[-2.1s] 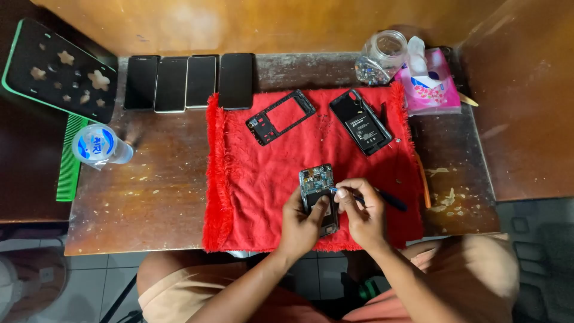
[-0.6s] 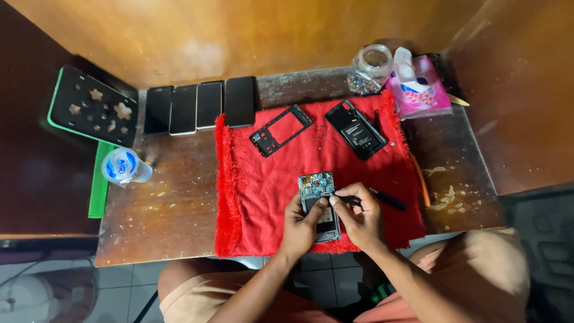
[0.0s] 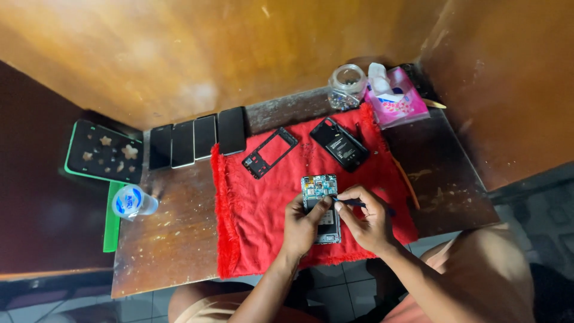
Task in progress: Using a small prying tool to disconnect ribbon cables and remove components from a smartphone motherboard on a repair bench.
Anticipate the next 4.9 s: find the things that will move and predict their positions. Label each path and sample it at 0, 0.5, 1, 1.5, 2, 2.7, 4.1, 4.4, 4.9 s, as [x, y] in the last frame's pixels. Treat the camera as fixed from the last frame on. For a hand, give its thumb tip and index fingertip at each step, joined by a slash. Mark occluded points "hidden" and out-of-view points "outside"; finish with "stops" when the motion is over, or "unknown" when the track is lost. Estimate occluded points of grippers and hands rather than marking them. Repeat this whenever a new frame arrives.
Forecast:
left hand: [332, 195]/[329, 199] [335, 202]/[332, 205] [333, 203]/[331, 205] [333, 210]/[333, 206] [328, 201]/[330, 197] [333, 208]/[330, 203] [338, 203]/[337, 204] stops
right hand: [337, 204]/[338, 200] [337, 202]/[337, 200] [337, 204]/[339, 201] [340, 205]/[347, 205] [341, 200]/[346, 195] [337, 202]/[341, 198] [342, 192]/[339, 188] stops

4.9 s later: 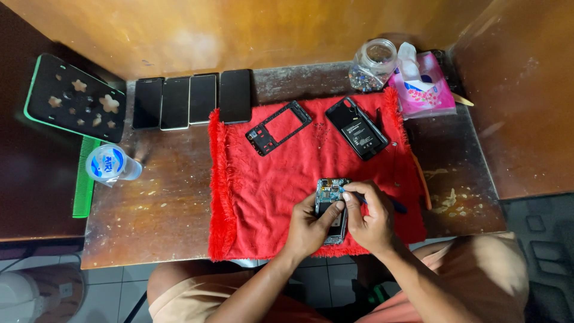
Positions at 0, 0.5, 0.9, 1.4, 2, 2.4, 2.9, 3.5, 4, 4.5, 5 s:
left hand: [343, 204]/[342, 202] [344, 207]/[342, 203] [344, 207]/[343, 202] [343, 207]/[342, 202] [340, 204]/[338, 195] [335, 201]/[336, 193] [331, 197]/[334, 194] [330, 202]/[332, 202] stops
right hand: [347, 191]/[345, 188] [349, 191]/[344, 188] [348, 191]/[344, 187] [348, 193]/[344, 190] [345, 191]/[343, 188] [342, 193]/[341, 189] [340, 195]/[339, 192] stops

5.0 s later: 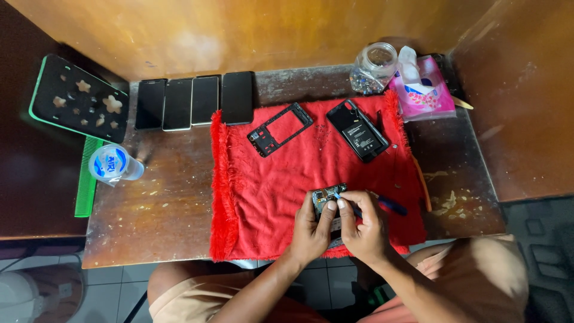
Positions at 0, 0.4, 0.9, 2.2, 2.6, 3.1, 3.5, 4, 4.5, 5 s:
opened smartphone with exposed motherboard: [330, 215] [330, 216] [330, 215] [333, 216] [332, 215] [329, 214] [330, 214] [327, 213] [326, 210] [319, 202]
thin blue plastic pry tool: [352, 204] [351, 204] [351, 203] [363, 197] [357, 195] [358, 195] [355, 191] [373, 191] [369, 194] [358, 197]
left hand: [332, 203]/[333, 203] [332, 203]/[333, 203] [331, 202]/[332, 202] [334, 206]/[337, 201] [334, 204]/[337, 194] [328, 198]/[333, 188] [331, 207]/[334, 189] [333, 204]/[336, 184] [329, 206]/[329, 177] [323, 188]/[319, 171]
right hand: [342, 199]/[340, 196] [342, 199]/[341, 196] [342, 198]/[339, 196] [347, 197]/[337, 197] [356, 198]/[331, 194] [364, 199]/[332, 190] [359, 193]/[340, 184] [373, 191]/[361, 185] [365, 190]/[360, 187] [373, 185]/[370, 173]

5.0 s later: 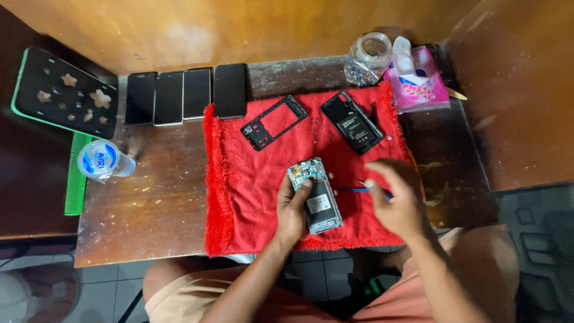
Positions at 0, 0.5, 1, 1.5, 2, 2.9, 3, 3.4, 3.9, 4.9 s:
opened smartphone with exposed motherboard: [315, 196] [314, 197] [316, 199] [317, 199] [319, 200] [320, 201] [320, 202] [320, 203] stops
small blue-handled screwdriver: [383, 192] [387, 190] [368, 185] [353, 180] [352, 178] [353, 180] [354, 180] [355, 182] [352, 184] [358, 184]
left hand: [318, 181]/[314, 164] [316, 179]/[311, 158] [318, 187]/[318, 160] [324, 183]/[331, 179] [326, 182]/[334, 180] [328, 184]/[336, 183] [328, 185]/[335, 185] [334, 195]/[342, 189] stops
right hand: [369, 177]/[366, 165] [389, 201]/[392, 188] [370, 190]/[371, 180] [360, 182]/[359, 172] [358, 181]/[358, 172] [360, 181]/[359, 171] [356, 182]/[357, 172] [348, 182]/[359, 177] [347, 183]/[347, 178] [352, 189]/[354, 183]

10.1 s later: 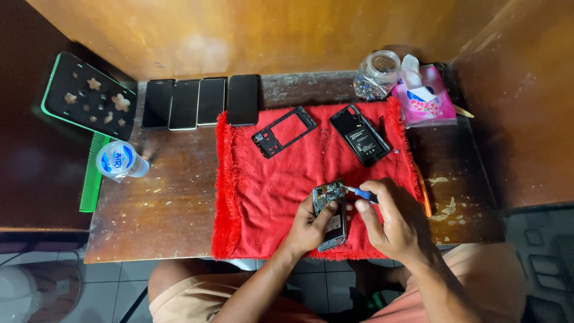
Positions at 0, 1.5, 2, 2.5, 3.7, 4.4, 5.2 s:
small blue-handled screwdriver: [363, 193] [366, 196] [365, 195] [366, 194] [413, 194] [395, 184] [396, 185]
left hand: [345, 206]/[350, 208] [345, 206]/[350, 209] [346, 206]/[352, 208] [346, 205]/[350, 210] [320, 191]/[332, 183] [326, 192]/[333, 181] [328, 191]/[335, 181]
right hand: [361, 200]/[359, 191] [361, 196]/[361, 192] [362, 195]/[360, 190] [361, 197]/[363, 192] [420, 201]/[437, 204] [390, 185]/[384, 177] [400, 192]/[389, 172]

